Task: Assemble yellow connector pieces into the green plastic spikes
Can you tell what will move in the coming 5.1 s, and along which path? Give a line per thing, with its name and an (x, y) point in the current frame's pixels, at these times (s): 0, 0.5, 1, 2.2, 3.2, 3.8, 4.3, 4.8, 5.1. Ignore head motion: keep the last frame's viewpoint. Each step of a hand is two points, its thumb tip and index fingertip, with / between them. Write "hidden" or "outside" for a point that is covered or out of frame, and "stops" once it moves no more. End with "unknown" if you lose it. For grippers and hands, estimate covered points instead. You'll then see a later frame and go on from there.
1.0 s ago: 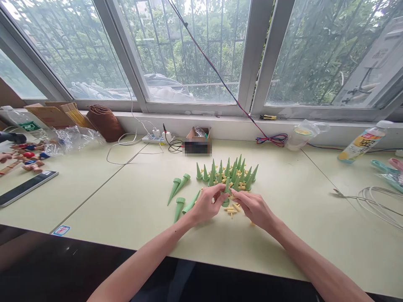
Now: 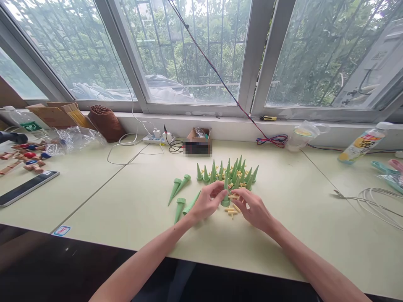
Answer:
left hand: (228, 191)/(229, 192) (228, 189)/(231, 190) (229, 193)/(230, 191) (229, 191)/(230, 191) (232, 200)/(237, 195) (230, 192)/(230, 190) (231, 192)/(230, 191) (232, 196)/(231, 191) (232, 198)/(233, 194)
right hand: (235, 199)/(231, 196) (238, 199)/(231, 195) (237, 200)/(232, 197) (236, 198)/(231, 195) (237, 198)/(239, 206) (234, 201)/(232, 194) (235, 201)/(233, 199) (236, 200)/(234, 200) (237, 199)/(236, 201)

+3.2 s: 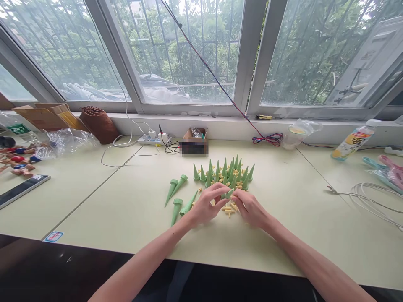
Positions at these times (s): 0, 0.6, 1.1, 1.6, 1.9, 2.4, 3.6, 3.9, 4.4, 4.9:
left hand: (229, 200)/(233, 194) (226, 191)/(226, 190) (227, 191)/(226, 190) (228, 195)/(227, 190) (229, 197)/(230, 193) (230, 201)/(231, 198) (227, 192)/(227, 191) (227, 193)/(227, 192) (229, 200)/(230, 194) (228, 196)/(227, 193)
right hand: (234, 197)/(236, 205) (230, 201)/(229, 194) (231, 200)/(229, 198) (233, 199)/(231, 199) (233, 199)/(232, 201) (236, 195)/(241, 206) (231, 199)/(228, 195) (233, 198)/(229, 197) (234, 197)/(236, 205) (233, 197)/(230, 199)

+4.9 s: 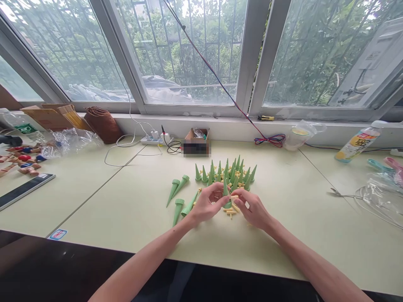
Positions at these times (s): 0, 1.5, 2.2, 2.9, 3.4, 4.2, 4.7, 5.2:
left hand: (230, 197)/(230, 194) (232, 206)/(233, 202) (232, 197)/(232, 192) (233, 203)/(235, 195) (230, 203)/(237, 202) (230, 193)/(233, 189) (230, 195)/(233, 192) (231, 199)/(232, 195)
right hand: (235, 198)/(232, 200) (236, 197)/(248, 207) (234, 200)/(236, 205) (236, 202)/(244, 211) (238, 199)/(245, 213) (235, 201)/(233, 200) (235, 202)/(234, 204) (235, 202)/(236, 207)

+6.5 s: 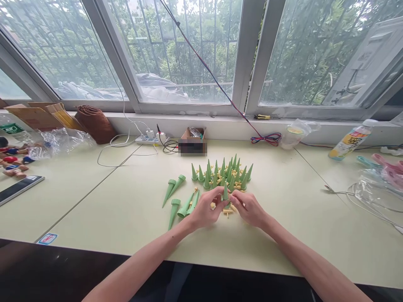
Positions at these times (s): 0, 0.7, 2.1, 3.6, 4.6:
small yellow screw knob: hidden hidden hidden (249, 222) (243, 216)
left hand: (228, 202)/(229, 197) (229, 197)/(233, 194) (230, 197)/(235, 197) (225, 197)/(223, 190) (225, 197)/(218, 201)
right hand: (231, 197)/(239, 206) (232, 201)/(243, 210) (226, 208)/(238, 217) (236, 207)/(240, 209) (244, 217)/(247, 220)

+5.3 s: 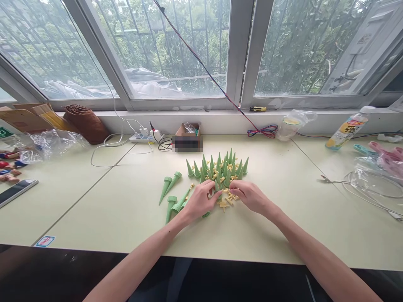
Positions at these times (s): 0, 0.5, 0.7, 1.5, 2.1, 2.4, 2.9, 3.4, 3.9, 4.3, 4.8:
right hand: (231, 188)/(234, 195) (229, 189)/(232, 194) (228, 190)/(232, 195) (228, 193)/(228, 194) (228, 192)/(227, 191) (228, 191)/(226, 191) (228, 192)/(225, 193) (227, 191)/(226, 195) (228, 192)/(226, 192) (227, 190)/(229, 197) (227, 191)/(227, 194)

